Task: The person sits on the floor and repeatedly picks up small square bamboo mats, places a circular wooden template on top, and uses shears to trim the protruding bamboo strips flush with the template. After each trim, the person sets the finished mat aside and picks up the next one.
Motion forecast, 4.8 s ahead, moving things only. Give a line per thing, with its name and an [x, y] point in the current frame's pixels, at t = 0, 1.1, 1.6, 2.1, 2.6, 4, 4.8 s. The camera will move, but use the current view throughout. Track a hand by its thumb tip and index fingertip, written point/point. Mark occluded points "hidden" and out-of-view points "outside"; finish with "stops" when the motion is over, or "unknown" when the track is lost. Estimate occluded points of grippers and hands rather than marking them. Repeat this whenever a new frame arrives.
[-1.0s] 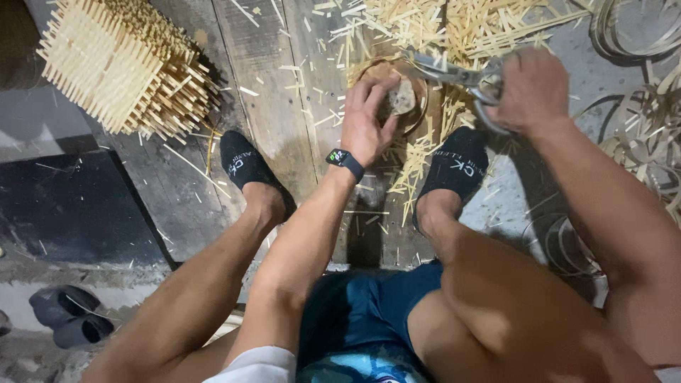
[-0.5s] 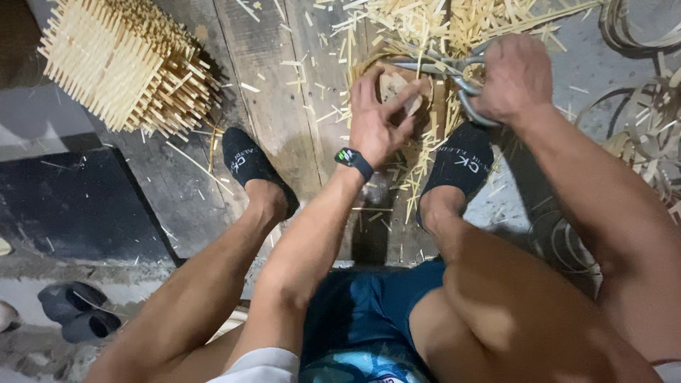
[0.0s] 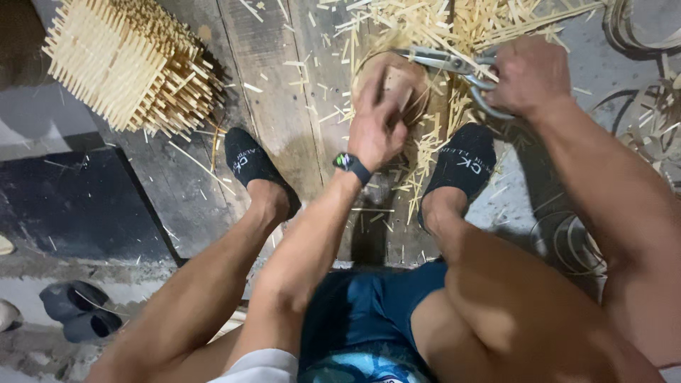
large metal shears: [464, 65] [519, 37] [472, 82] [552, 38] [552, 27] stops
round wooden template with block handle: [395, 87] [396, 97] [400, 103] [405, 112] [401, 99] [399, 105] [477, 90]
round trimmed bamboo mat: [390, 87] [392, 94] [398, 100] [408, 99] [404, 104] [391, 82] outside
left hand: [405, 122]/[404, 75] [378, 128]/[418, 100] [378, 135]/[420, 112] [392, 78]/[391, 66] [371, 78]/[379, 76] [374, 87]/[377, 70] outside
right hand: [485, 93]/[503, 64] [514, 66]/[554, 59] [498, 100]/[507, 97] [496, 87]/[520, 67] [437, 100]/[435, 104] [456, 87]/[452, 88] [501, 85]/[481, 78]

